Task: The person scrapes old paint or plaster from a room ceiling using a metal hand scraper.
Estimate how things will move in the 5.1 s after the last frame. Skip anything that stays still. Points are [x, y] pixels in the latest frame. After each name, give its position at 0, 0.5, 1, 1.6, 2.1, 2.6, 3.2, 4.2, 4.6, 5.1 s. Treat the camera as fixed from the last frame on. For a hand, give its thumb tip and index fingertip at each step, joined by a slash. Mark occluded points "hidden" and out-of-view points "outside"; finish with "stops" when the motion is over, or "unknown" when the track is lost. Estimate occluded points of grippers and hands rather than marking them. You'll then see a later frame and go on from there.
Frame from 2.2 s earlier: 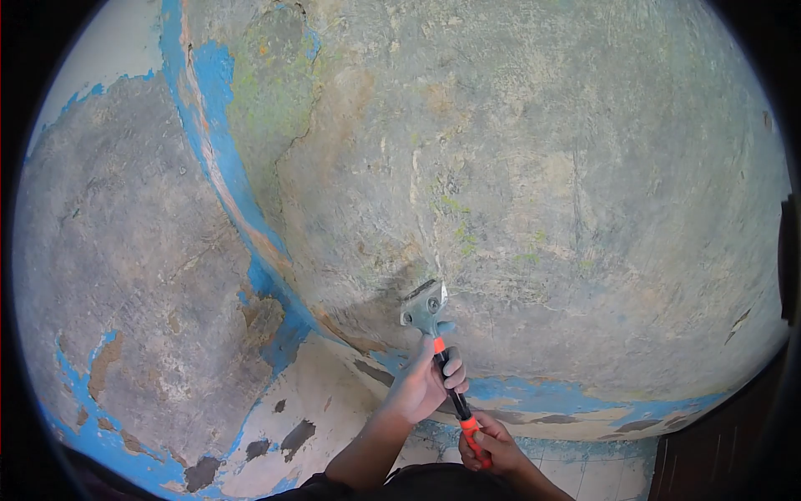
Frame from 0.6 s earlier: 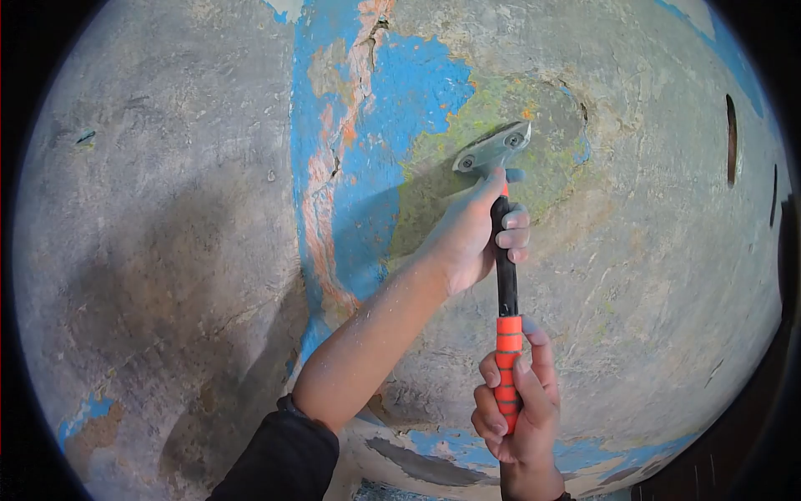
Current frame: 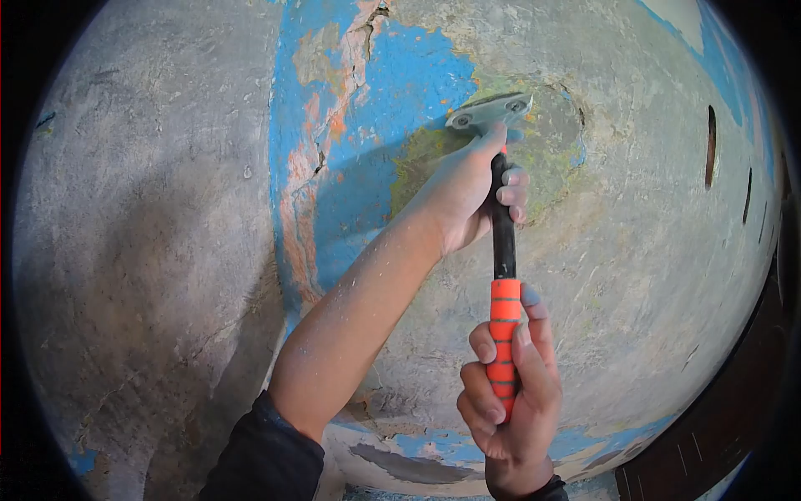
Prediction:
metal scraper with black and orange handle: [503, 234] [498, 235] [489, 235] [503, 204] [505, 184] [509, 203] [514, 183] [498, 189] [504, 177] [524, 280]
left hand: [502, 126]/[522, 146] [503, 127]/[518, 150] [501, 125]/[507, 150] [501, 92]/[507, 115] [493, 79]/[504, 101] [499, 91]/[502, 116] [497, 73]/[507, 98] [490, 76]/[509, 100] [503, 65]/[510, 94] [537, 184]/[541, 209]
right hand: [530, 330]/[523, 289] [524, 331]/[519, 292] [507, 331]/[500, 292] [532, 288]/[524, 246] [541, 278]/[534, 231] [544, 295]/[538, 240] [549, 276]/[544, 227] [518, 276]/[517, 241] [519, 262]/[523, 226] [529, 371]/[532, 337]

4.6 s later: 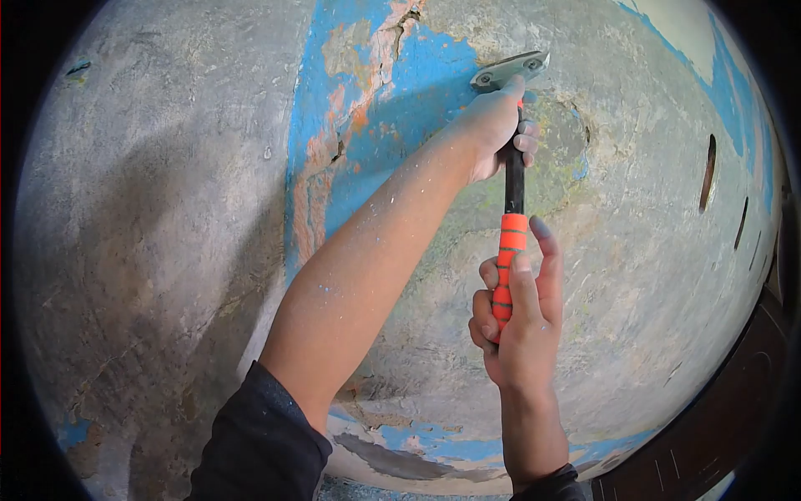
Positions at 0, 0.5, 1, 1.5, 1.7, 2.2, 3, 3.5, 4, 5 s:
metal scraper with black and orange handle: [514, 183] [524, 278] [595, 276] [599, 281] [603, 275] [601, 270] [606, 271] [607, 284] [609, 287] [604, 271]
left hand: [523, 81]/[526, 108] [542, 192]/[543, 215] [617, 200]/[610, 219] [620, 209]/[609, 229] [623, 200]/[611, 220] [624, 196]/[612, 220] [622, 190]/[621, 214] [621, 200]/[625, 223] [623, 201]/[627, 223] [618, 184]/[622, 205]
right hand: [523, 258]/[528, 227] [523, 361]/[527, 331] [595, 348]/[590, 322] [599, 348]/[588, 324] [604, 343]/[593, 319] [602, 336]/[589, 312] [610, 339]/[602, 314] [612, 351]/[606, 323] [618, 354]/[612, 323] [610, 334]/[604, 307]

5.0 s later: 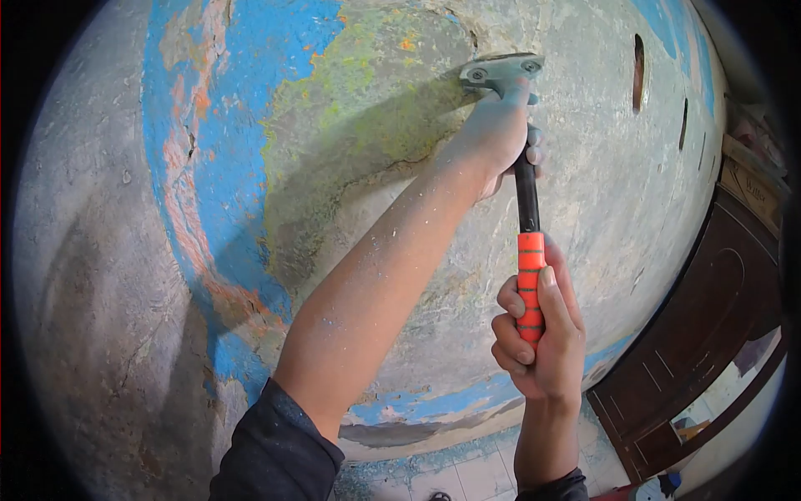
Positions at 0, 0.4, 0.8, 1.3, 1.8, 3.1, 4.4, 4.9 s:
metal scraper with black and orange handle: [526, 192] [531, 192] [527, 190] [470, 348] [475, 376] [448, 372] [434, 386] [431, 382]
left hand: [523, 84]/[533, 109] [524, 82]/[534, 105] [520, 77]/[532, 102] [472, 292]/[477, 303] [461, 347]/[473, 360] [438, 341]/[450, 350] [429, 350]/[436, 364] [427, 346]/[434, 360]

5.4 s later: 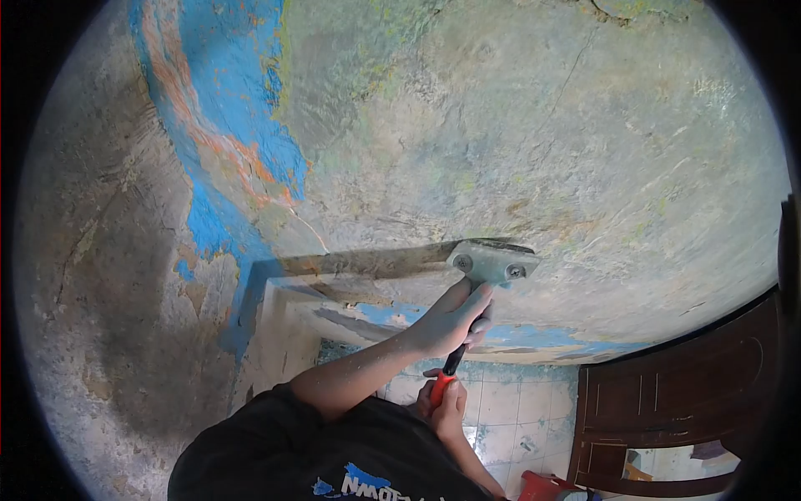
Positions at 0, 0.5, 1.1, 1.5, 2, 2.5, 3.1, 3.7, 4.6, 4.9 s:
metal scraper with black and orange handle: [468, 329] [474, 326] [469, 331] [466, 331] [475, 349] [467, 328] [425, 319] [417, 320] [414, 322] [411, 325]
left hand: [487, 286]/[490, 306] [493, 283]/[500, 295] [466, 290]/[479, 309] [456, 300]/[468, 312] [448, 320]/[475, 335] [447, 281]/[473, 300] [429, 269]/[438, 298] [428, 277]/[435, 299] [428, 275]/[430, 305] [422, 279]/[425, 307]
right hand: [457, 379]/[427, 375] [465, 378]/[433, 374] [479, 378]/[460, 381] [484, 380]/[478, 372] [505, 389]/[489, 375] [492, 380]/[479, 364] [426, 378]/[421, 365] [415, 386]/[409, 372] stops

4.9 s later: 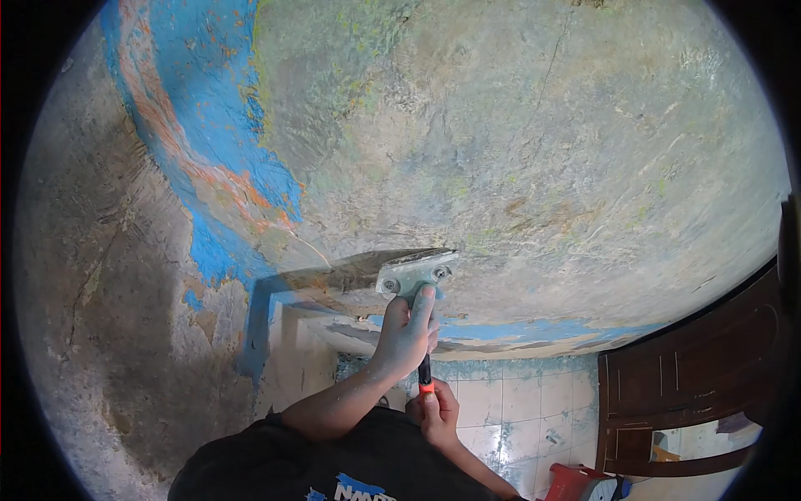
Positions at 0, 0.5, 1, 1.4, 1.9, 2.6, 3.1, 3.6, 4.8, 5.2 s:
metal scraper with black and orange handle: [422, 333] [422, 331] [420, 331] [419, 332] [421, 330] [424, 330] [431, 329] [489, 327] [473, 342] [456, 342]
left hand: [428, 287]/[434, 315] [427, 286]/[439, 303] [426, 287]/[437, 310] [425, 288]/[432, 313] [430, 284]/[426, 321] [430, 281]/[435, 311] [431, 279]/[442, 306] [490, 277]/[499, 308] [463, 298]/[480, 326] [450, 291]/[459, 329]
right hand: [428, 394]/[421, 382] [427, 393]/[420, 381] [428, 393]/[421, 381] [425, 394]/[418, 384] [426, 393]/[419, 383] [430, 394]/[425, 382] [440, 392]/[432, 382] [498, 392]/[490, 378] [498, 394]/[489, 370] [467, 401]/[467, 379]

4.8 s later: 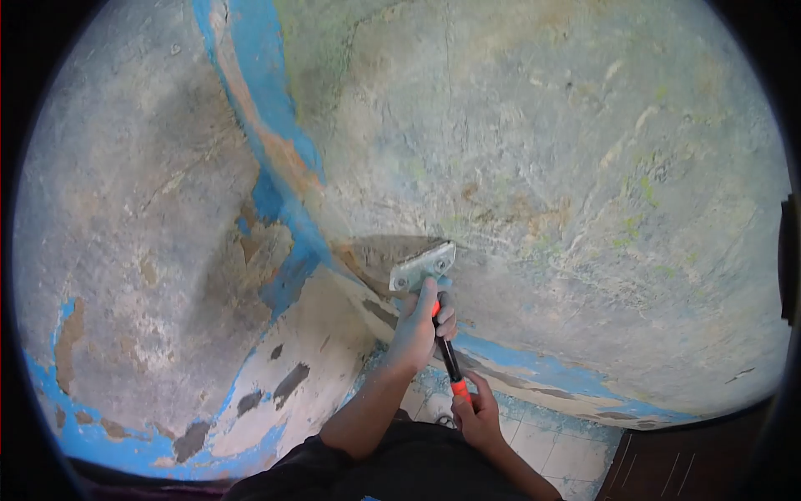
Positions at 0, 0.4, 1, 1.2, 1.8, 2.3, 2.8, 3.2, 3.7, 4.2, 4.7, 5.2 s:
metal scraper with black and orange handle: [441, 331] [427, 326] [411, 313] [414, 315] [412, 312] [416, 317] [422, 336] [427, 341] [445, 343] [433, 328] [411, 315] [404, 312]
left hand: [429, 277]/[441, 310] [424, 269]/[423, 307] [420, 265]/[413, 292] [421, 266]/[416, 294] [421, 266]/[409, 296] [423, 267]/[421, 294] [422, 282]/[428, 305] [411, 286]/[426, 312] [422, 277]/[436, 312] [419, 266]/[429, 290] [407, 254]/[412, 280] [406, 255]/[411, 281]
right hand: [455, 398]/[460, 374] [424, 392]/[436, 373] [393, 379]/[406, 363] [397, 383]/[409, 366] [394, 380]/[406, 364] [402, 384]/[412, 368] [422, 406]/[431, 384] [455, 408]/[448, 385] [471, 408]/[461, 384] [450, 399]/[451, 373] [413, 389]/[418, 373] [395, 385]/[403, 368]

